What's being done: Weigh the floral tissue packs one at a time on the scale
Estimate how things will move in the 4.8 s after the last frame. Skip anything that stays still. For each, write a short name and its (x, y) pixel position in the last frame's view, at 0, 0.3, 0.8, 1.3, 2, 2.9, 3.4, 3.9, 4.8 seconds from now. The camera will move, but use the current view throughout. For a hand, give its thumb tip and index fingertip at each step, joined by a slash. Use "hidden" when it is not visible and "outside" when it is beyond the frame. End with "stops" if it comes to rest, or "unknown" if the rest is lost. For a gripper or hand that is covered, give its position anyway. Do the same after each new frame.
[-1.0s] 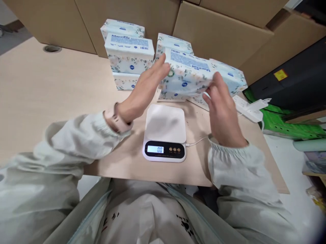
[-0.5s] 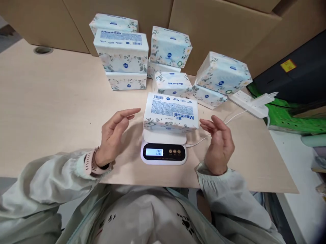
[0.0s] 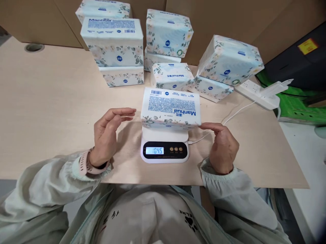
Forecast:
floral tissue pack: (171, 108) (171, 108) (171, 108) (171, 108) (171, 108) (170, 110) (223, 104) (216, 97) (216, 97)
left hand: (122, 113)/(131, 112) (120, 111)/(129, 113) (121, 111)/(129, 113) (116, 107)/(123, 110) (113, 105)/(120, 107) (127, 107)/(143, 110) (214, 99)/(211, 107) (192, 90)/(200, 79) unknown
right hand: (220, 130)/(202, 127) (218, 130)/(201, 131) (219, 129)/(199, 131) (235, 124)/(213, 127) (218, 120)/(215, 118) (201, 124)/(193, 111) (232, 111)/(240, 99) (232, 100)/(237, 81) (188, 84)/(188, 63)

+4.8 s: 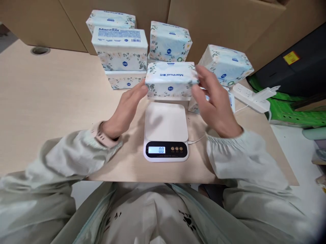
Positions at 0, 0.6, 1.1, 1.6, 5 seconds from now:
floral tissue pack: (172, 80) (229, 76) stops
floral tissue pack: (170, 42) (170, 42) (170, 42) (170, 42) (80, 68)
right hand: (189, 88)/(188, 71) (207, 128)/(214, 113) (217, 123)/(218, 114) (214, 125)/(217, 114) (123, 98)/(122, 66)

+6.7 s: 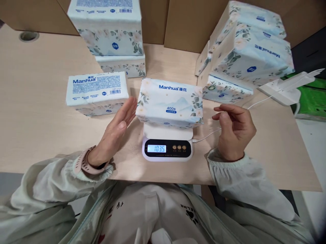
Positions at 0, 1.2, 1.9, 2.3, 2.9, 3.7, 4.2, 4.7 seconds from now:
floral tissue pack: (170, 102) (170, 102) (170, 102) (170, 102) (170, 102) (176, 55) (172, 66) (172, 66)
floral tissue pack: (98, 94) (98, 94) (98, 94) (98, 94) (98, 94) (98, 94) (98, 94) (97, 84)
right hand: (220, 111)/(220, 106) (217, 114)/(218, 110) (219, 115)/(219, 111) (231, 123)/(216, 116) (219, 122)/(208, 118) (183, 80)/(192, 62) (163, 65)/(154, 84) (136, 81)/(131, 68)

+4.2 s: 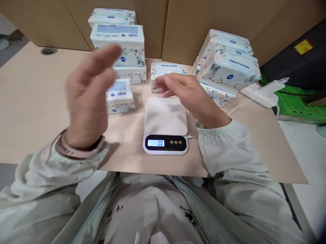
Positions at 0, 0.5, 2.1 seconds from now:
floral tissue pack: (119, 96) (113, 84) (180, 40)
left hand: (117, 82)/(118, 50) (76, 90)/(113, 96) (122, 100)/(129, 105)
right hand: (161, 72)/(155, 87) (141, 82)/(138, 74) (216, 112)/(200, 114)

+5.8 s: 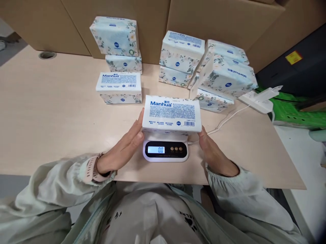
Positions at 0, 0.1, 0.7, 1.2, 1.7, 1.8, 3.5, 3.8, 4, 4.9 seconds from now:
floral tissue pack: (120, 87) (120, 87) (120, 87) (120, 87) (120, 87) (120, 87) (118, 83) (159, 94) (170, 113) (172, 113)
left hand: (146, 136)/(151, 108) (146, 137)/(151, 109) (116, 108)/(133, 105) (117, 109)/(134, 108) (115, 112)/(128, 120) (124, 113)/(132, 120) (86, 79)/(107, 81) (114, 118)/(132, 92) (138, 133)/(145, 107) (112, 110)/(127, 113)
right hand: (197, 135)/(186, 110) (197, 134)/(187, 111) (231, 117)/(206, 113) (234, 116)/(208, 115) (232, 119)/(208, 125) (227, 120)/(205, 124) unknown

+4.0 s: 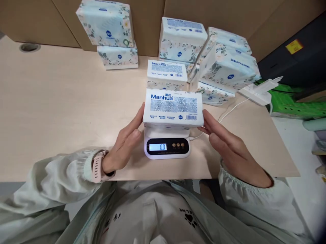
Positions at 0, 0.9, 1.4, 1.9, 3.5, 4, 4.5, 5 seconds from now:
floral tissue pack: (173, 109) (174, 51) stops
floral tissue pack: (106, 24) (106, 24) (106, 24) (106, 24) (106, 24) (107, 25) (90, 55) (182, 95)
floral tissue pack: (118, 58) (118, 58) (118, 58) (118, 58) (118, 58) (113, 58) (105, 93) (105, 93)
left hand: (141, 131)/(146, 104) (111, 108)/(126, 110) (117, 108)/(127, 114) (124, 109)/(129, 120) (76, 33)/(76, 26) (77, 11)/(96, 23) (50, 53)/(66, 64) (147, 141)/(149, 105)
right hand: (210, 138)/(207, 111) (245, 111)/(216, 112) (245, 110)/(213, 114) (244, 110)/(210, 118) (160, 41)/(159, 30) (125, 2)/(135, 24) unknown

